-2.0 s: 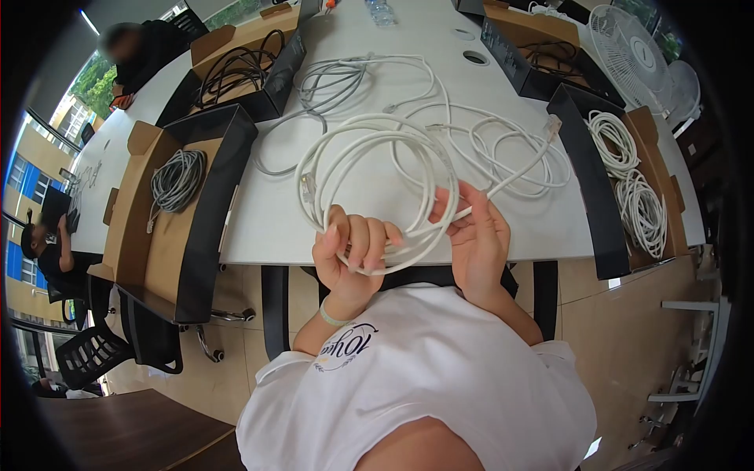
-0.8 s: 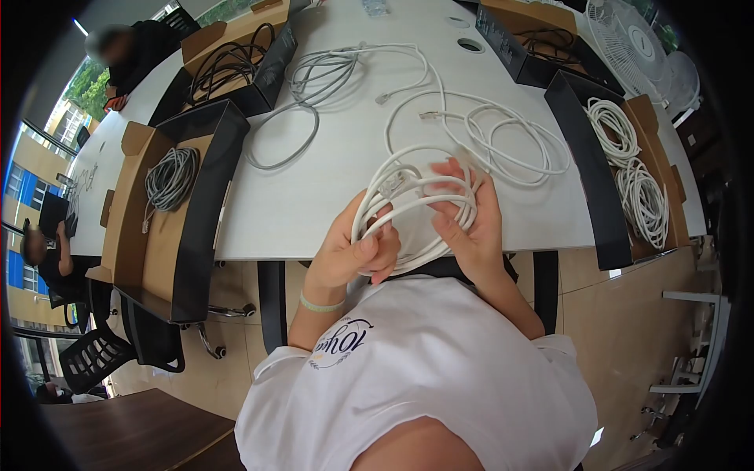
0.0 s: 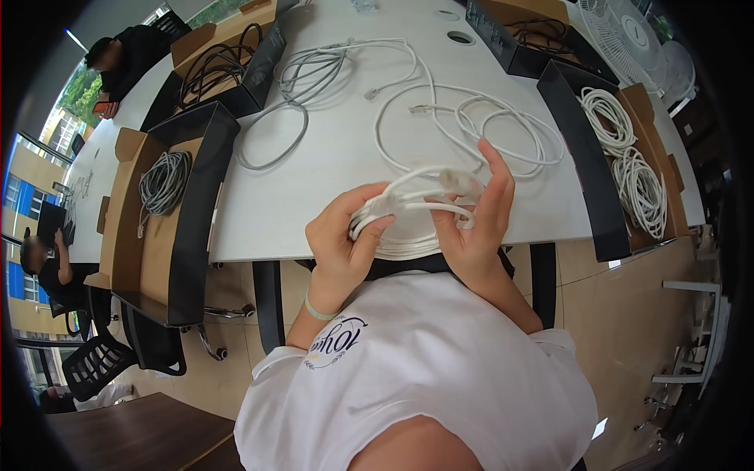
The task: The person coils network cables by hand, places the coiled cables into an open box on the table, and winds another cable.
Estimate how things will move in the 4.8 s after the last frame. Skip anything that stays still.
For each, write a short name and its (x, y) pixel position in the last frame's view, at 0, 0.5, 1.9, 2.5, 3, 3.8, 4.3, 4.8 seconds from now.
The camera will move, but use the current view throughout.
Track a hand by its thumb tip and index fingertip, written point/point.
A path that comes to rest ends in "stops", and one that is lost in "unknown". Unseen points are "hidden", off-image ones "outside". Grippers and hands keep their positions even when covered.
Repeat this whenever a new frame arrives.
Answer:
white network cable: (415, 214) (413, 228) (419, 229) (434, 232) (478, 216) (590, 99) (595, 103) (604, 108)
left hand: (386, 214)/(375, 183) (391, 236)/(381, 218) (395, 201)/(390, 196) (404, 208)/(395, 219) (393, 204)/(413, 183) (420, 277)/(436, 244) (418, 295)/(439, 263) (433, 289)/(442, 255)
right hand: (436, 191)/(490, 147) (438, 211)/(452, 150) (440, 226)/(450, 156) (451, 205)/(453, 171) (506, 195)/(502, 168) (626, 105)/(624, 105) (571, 94)/(581, 105) (586, 127)/(589, 123)

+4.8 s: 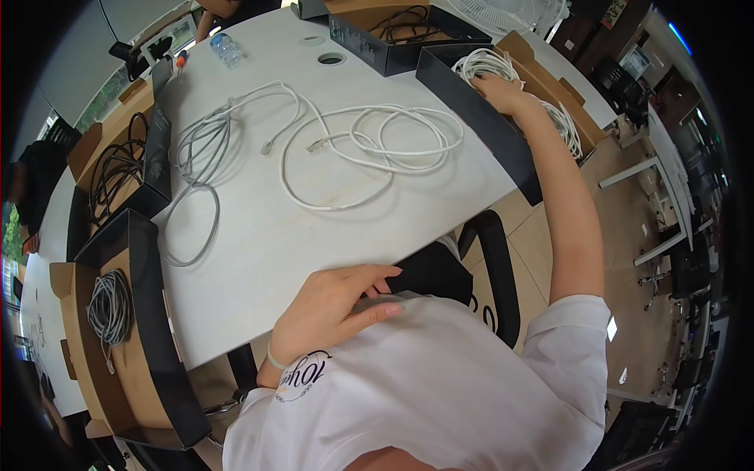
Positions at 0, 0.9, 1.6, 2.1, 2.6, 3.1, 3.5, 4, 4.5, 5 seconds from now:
white network cable: (368, 141) (368, 141) (368, 141) (336, 164) (392, 139) (385, 162) (395, 165) (387, 177) stops
left hand: (400, 307)/(393, 274) (403, 301)/(394, 270) (394, 295)/(387, 262) (375, 260)/(360, 241) (238, 332)/(225, 342) (210, 385)/(241, 356) (360, 311)/(338, 299) (373, 325)/(356, 271) (257, 252)/(319, 220) (351, 274)/(369, 262)
right hand: (474, 96)/(475, 91) (466, 96)/(449, 78) (402, 191)/(385, 148) (433, 161)/(419, 134) (515, 96)/(509, 87) (415, 210)/(397, 167) (423, 219)/(402, 206) (424, 262)/(401, 207) (424, 203)/(403, 202) (368, 258)/(346, 246)

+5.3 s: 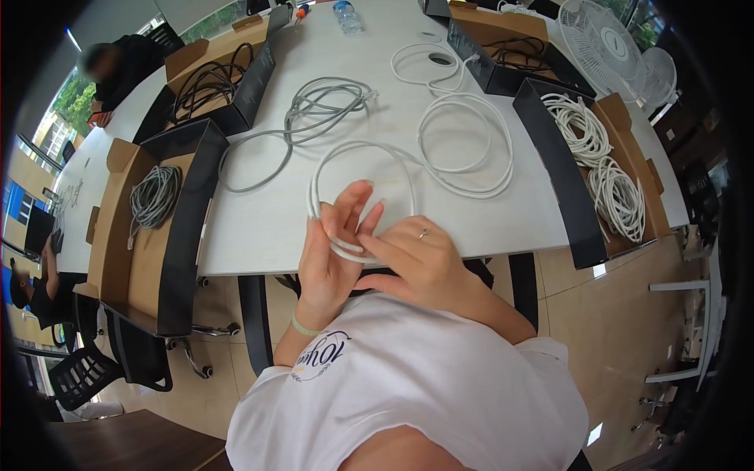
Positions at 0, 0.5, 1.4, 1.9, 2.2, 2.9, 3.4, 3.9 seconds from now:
white network cable: (412, 171) (412, 173) (383, 168) (389, 184) (431, 215) (389, 193) (395, 210) (425, 219)
left hand: (308, 218)/(336, 233) (310, 187)/(338, 170) (378, 288)/(395, 270) (397, 256)/(401, 205) (379, 229)/(401, 223) (380, 220)/(357, 177) (389, 243)/(389, 199) (397, 236)/(402, 239)
right hand: (368, 283)/(367, 241) (405, 254)/(384, 249) (432, 201)/(422, 187) (442, 200)/(427, 173) (429, 216)/(430, 192) (415, 219)/(413, 198) (410, 238)/(399, 214) (449, 226)/(431, 177)

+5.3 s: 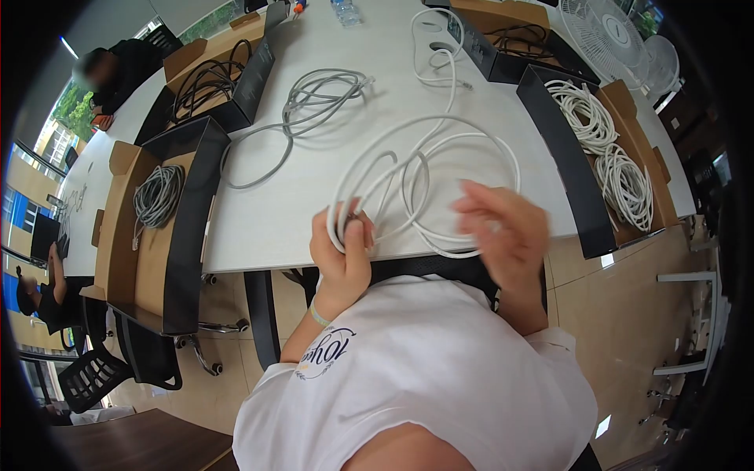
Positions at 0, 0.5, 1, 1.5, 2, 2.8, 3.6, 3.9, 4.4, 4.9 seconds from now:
white network cable: (418, 186) (466, 197) (437, 211) (422, 194) (394, 169) (393, 189) (399, 207) (434, 184) (410, 198) (402, 203)
left hand: (352, 221)/(354, 205) (433, 251)/(430, 219) (424, 289)/(391, 177) (346, 187)/(371, 186) (293, 181)/(311, 212) (292, 181)/(333, 184) (349, 195)/(364, 196) (391, 211)/(360, 162) (360, 211)/(361, 181) (358, 195)/(363, 184)
right hand: (466, 232)/(467, 187) (436, 235)/(417, 216) (409, 273)/(413, 271) (421, 264)/(423, 260) (427, 196)/(443, 149) (458, 222)/(457, 150) (447, 185)/(425, 172) (513, 169)/(481, 156) (466, 167)/(448, 163) (435, 190)/(431, 163)

